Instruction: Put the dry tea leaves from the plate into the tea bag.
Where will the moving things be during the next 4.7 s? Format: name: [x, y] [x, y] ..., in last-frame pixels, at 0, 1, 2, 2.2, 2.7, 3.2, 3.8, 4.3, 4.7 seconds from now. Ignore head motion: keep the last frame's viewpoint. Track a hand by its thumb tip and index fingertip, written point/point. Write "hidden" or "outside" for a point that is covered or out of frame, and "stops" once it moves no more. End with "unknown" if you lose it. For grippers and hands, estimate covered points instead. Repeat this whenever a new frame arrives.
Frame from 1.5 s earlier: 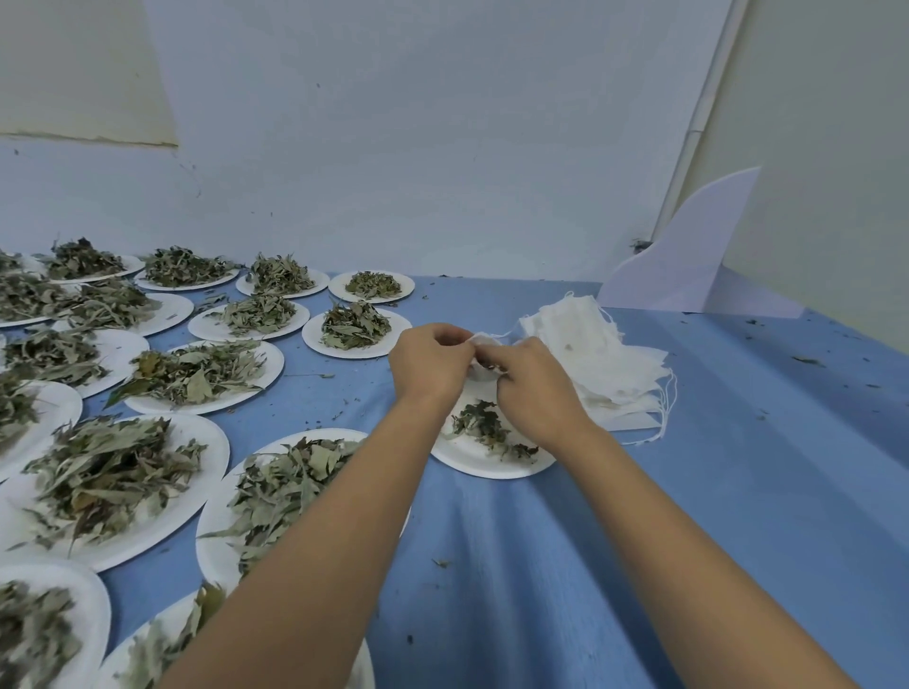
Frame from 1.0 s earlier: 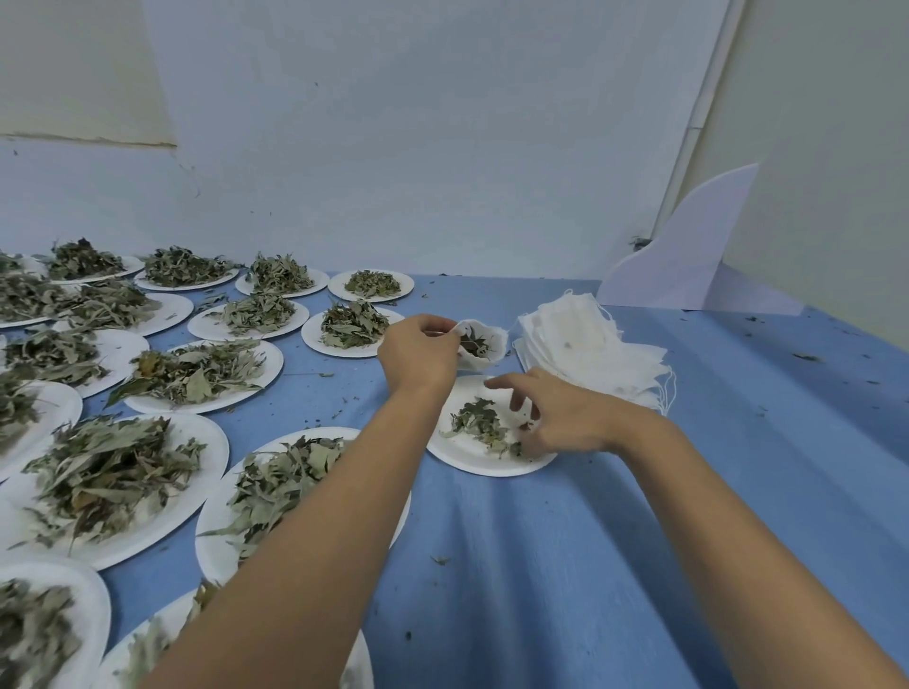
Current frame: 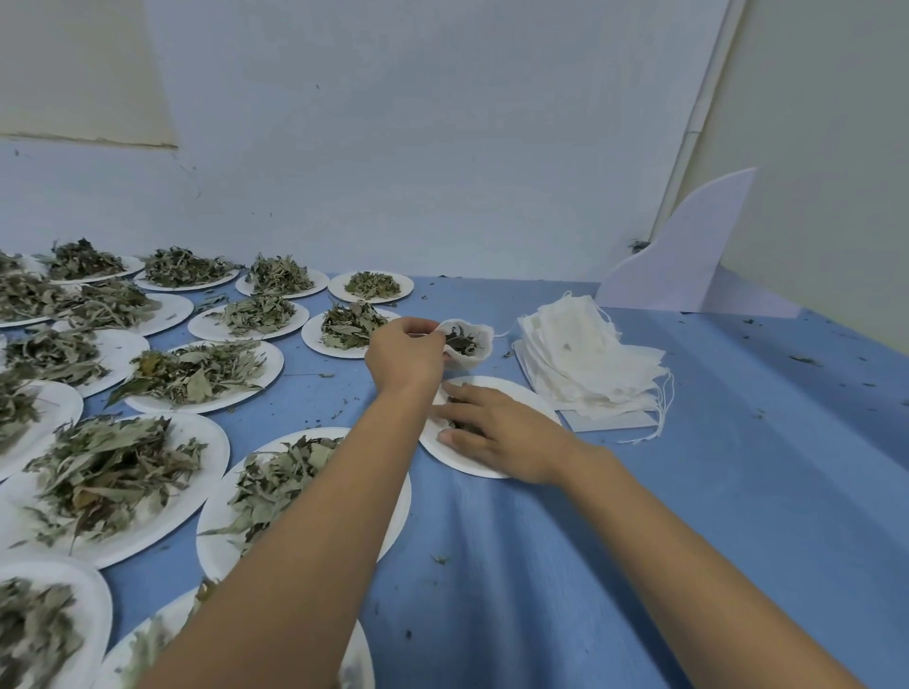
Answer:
white drawstring tea bag: [466, 342] [468, 349] [474, 359] [469, 357] [470, 351] [481, 351] [477, 349] [478, 357] [479, 356]
small bunch of dry tea leaves: [463, 423] [473, 415] [488, 371] [493, 376] [486, 373] [481, 362] [477, 354] [481, 367] [478, 363]
left hand: [438, 332]/[442, 329] [444, 337]/[444, 333] [484, 357]/[490, 349] [486, 371]/[488, 350] [473, 360]/[466, 347] [468, 351]/[462, 345] [468, 345]/[459, 342] [485, 354]/[474, 356] [468, 342]/[459, 344]
right hand: [440, 430]/[424, 406] [472, 412]/[472, 410] [512, 358]/[501, 373] [508, 356]/[501, 368] [496, 363]/[478, 378] [508, 339]/[513, 315] [479, 368]/[494, 347] [492, 353]/[492, 351] [499, 349]/[485, 341]

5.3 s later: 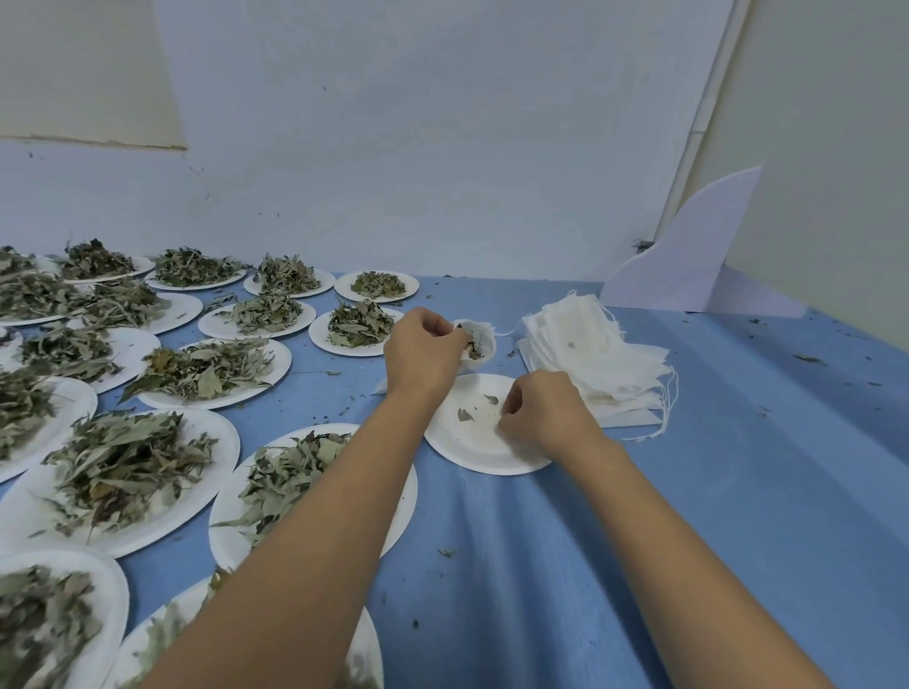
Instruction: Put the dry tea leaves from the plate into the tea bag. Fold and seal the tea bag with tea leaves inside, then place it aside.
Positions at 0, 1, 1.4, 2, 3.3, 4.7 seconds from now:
white drawstring tea bag: [473, 342] [473, 342] [472, 345] [468, 345] [474, 324] [499, 301]
left hand: [458, 328]/[454, 332] [458, 329]/[451, 333] [460, 329]/[454, 327] [467, 324]/[468, 323] [450, 342]/[452, 331] [456, 321]/[463, 299]
right hand: [513, 416]/[508, 421] [479, 409]/[481, 420] [508, 348]/[497, 339] [476, 334]/[464, 341] [480, 344]/[481, 335] [486, 303]/[486, 296]

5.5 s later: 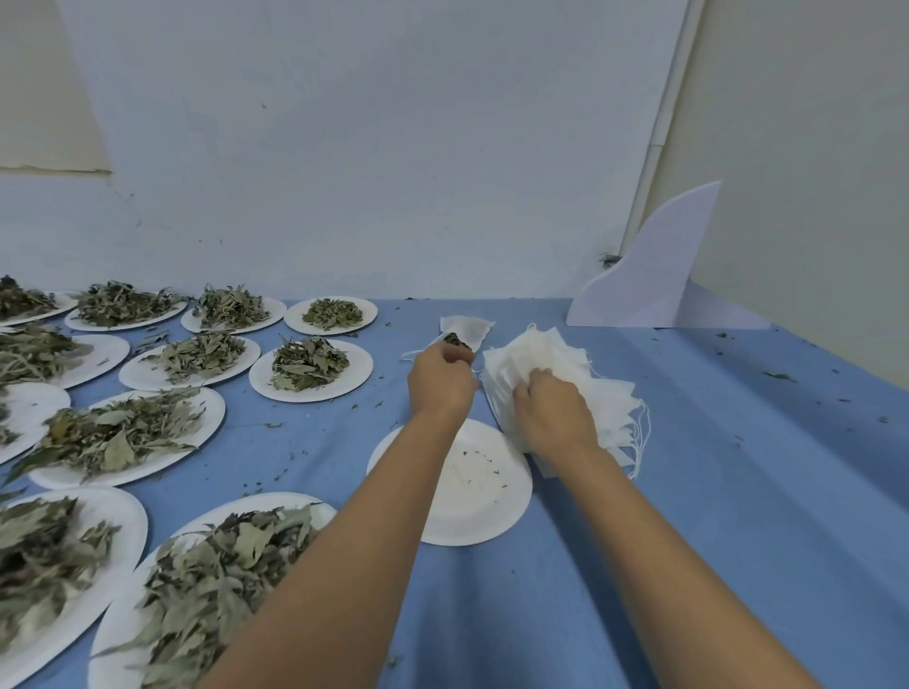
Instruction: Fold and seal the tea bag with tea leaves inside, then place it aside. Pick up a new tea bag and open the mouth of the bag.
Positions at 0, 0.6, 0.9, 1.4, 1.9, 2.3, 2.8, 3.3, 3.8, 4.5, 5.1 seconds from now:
white drawstring tea bag: [537, 369] [494, 329] [433, 334] [432, 349] [434, 365] [444, 360] [438, 371] [439, 375] [430, 382] [415, 375] [331, 367]
white paper plate of dry leaves: [227, 604] [227, 604] [227, 604] [227, 604] [227, 604] [227, 604] [227, 604] [227, 604] [227, 604] [227, 604] [267, 590]
large bunch of dry tea leaves: [220, 585] [220, 585] [220, 585] [220, 585] [220, 585] [220, 585] [220, 585] [220, 585] [220, 585] [220, 585] [284, 587]
left hand: [448, 371]/[472, 356] [435, 285]/[461, 322] [395, 319]/[405, 343] [414, 353]/[420, 338] [426, 355]/[426, 352] [407, 361]/[400, 354] [416, 376]/[417, 363] [420, 368]/[425, 336] [398, 383]/[414, 368] [402, 352]/[412, 356] [311, 332]/[327, 338]
right hand: [531, 381]/[532, 401] [508, 366]/[474, 334] [445, 371]/[418, 326] [421, 364]/[405, 357] [435, 370]/[435, 358] [477, 363]/[486, 347] [459, 377]/[451, 346] [445, 391]/[432, 342] [420, 392]/[407, 352] [408, 395]/[420, 360] [326, 518]/[356, 515]

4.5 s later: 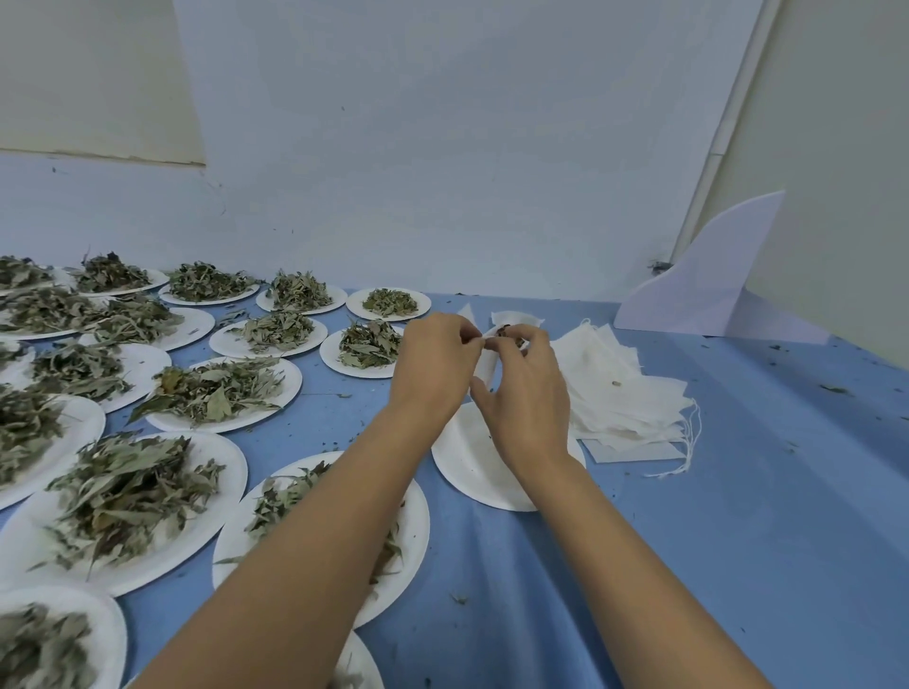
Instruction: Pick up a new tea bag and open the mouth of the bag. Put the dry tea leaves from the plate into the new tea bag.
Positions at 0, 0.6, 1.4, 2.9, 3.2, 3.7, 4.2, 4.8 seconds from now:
white drawstring tea bag: [481, 355] [411, 341] [412, 324] [448, 331] [459, 352] [458, 342] [460, 340] [467, 345]
white paper plate of dry leaves: [320, 541] [336, 540] [373, 497] [481, 451] stops
large bunch of dry tea leaves: [295, 513] [352, 537] [379, 490] [482, 445] [472, 448] stops
left hand: [473, 333]/[481, 338] [397, 308]/[408, 314] [381, 284]/[391, 286] [419, 287]/[429, 287] [435, 291]/[439, 290] [432, 309]/[443, 318] [427, 329]/[434, 328] [422, 332]/[439, 313]
right hand: [474, 374]/[485, 343] [399, 475]/[426, 476] [427, 460]/[431, 457] [540, 437]/[547, 445] [512, 361]/[520, 370] [483, 339]/[472, 335] [468, 349]/[457, 382] [473, 374]/[470, 349]

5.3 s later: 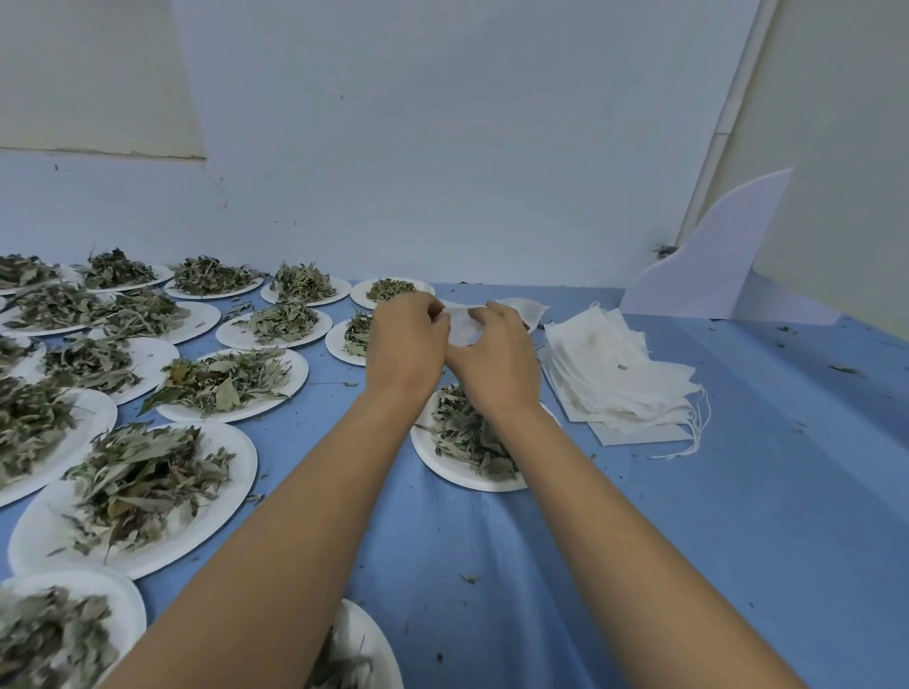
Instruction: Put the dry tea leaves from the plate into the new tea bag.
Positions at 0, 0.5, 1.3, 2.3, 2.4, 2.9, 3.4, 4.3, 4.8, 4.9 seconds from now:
white drawstring tea bag: [463, 324] [445, 344] [447, 356] [459, 349] [457, 351] [445, 331] stops
left hand: [433, 311]/[437, 317] [430, 323]/[443, 335] [433, 318]/[444, 335] [445, 310]/[451, 319] [447, 310]/[454, 317] [456, 307]/[462, 311] [467, 314]/[472, 317] [421, 293]/[428, 297] stops
right hand: [438, 336]/[459, 318] [434, 360]/[422, 362] [487, 422]/[484, 398] [470, 333]/[463, 330] [468, 330]/[458, 326] [471, 331]/[464, 337] [470, 331]/[463, 332] [452, 454]/[449, 380] [449, 421]/[446, 383] [446, 409]/[446, 383]

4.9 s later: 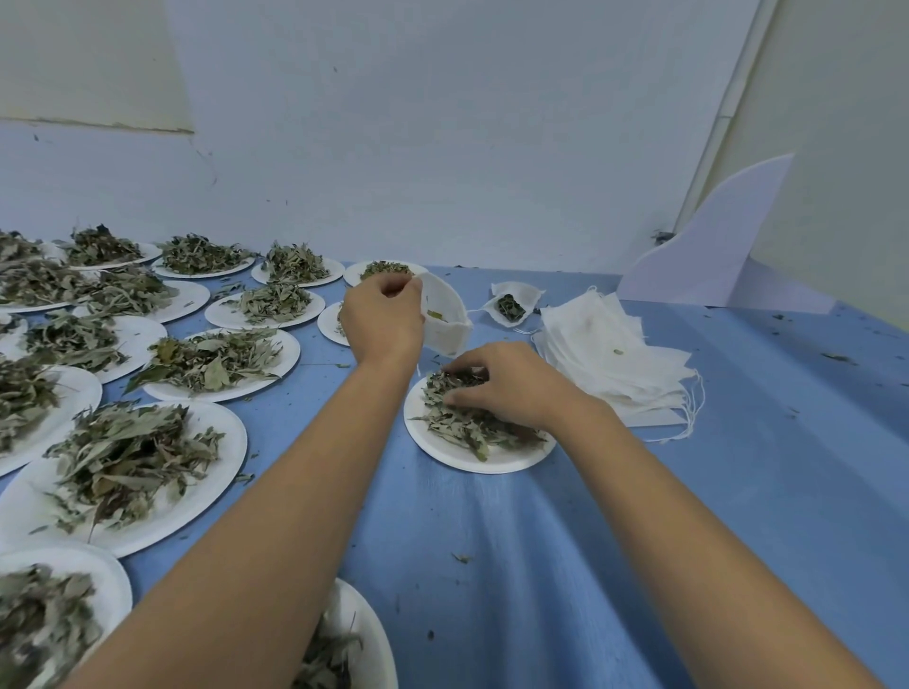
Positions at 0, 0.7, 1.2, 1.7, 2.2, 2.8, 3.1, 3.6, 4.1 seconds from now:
white drawstring tea bag: [442, 314] [438, 315] [431, 285] [441, 306] [448, 311] [458, 329] [454, 330] [463, 336] [446, 304]
large bunch of dry tea leaves: [473, 412] [469, 414] [476, 374] [496, 339] [487, 346] [488, 368] [485, 376] [490, 380] [494, 381]
left hand: [412, 275]/[421, 280] [408, 275]/[416, 279] [397, 259]/[400, 260] [413, 284]/[414, 280] [430, 290]/[429, 291] [449, 303]/[452, 305] [443, 293]/[446, 297] [457, 307]/[461, 307] [494, 348]/[496, 336]
right hand: [441, 391]/[440, 365] [453, 403]/[441, 378] [468, 355]/[460, 336] [485, 327]/[496, 306] [472, 327]/[482, 310] [487, 342]/[478, 328] [479, 351]/[468, 338] [491, 349]/[480, 340] [505, 346]/[495, 338]

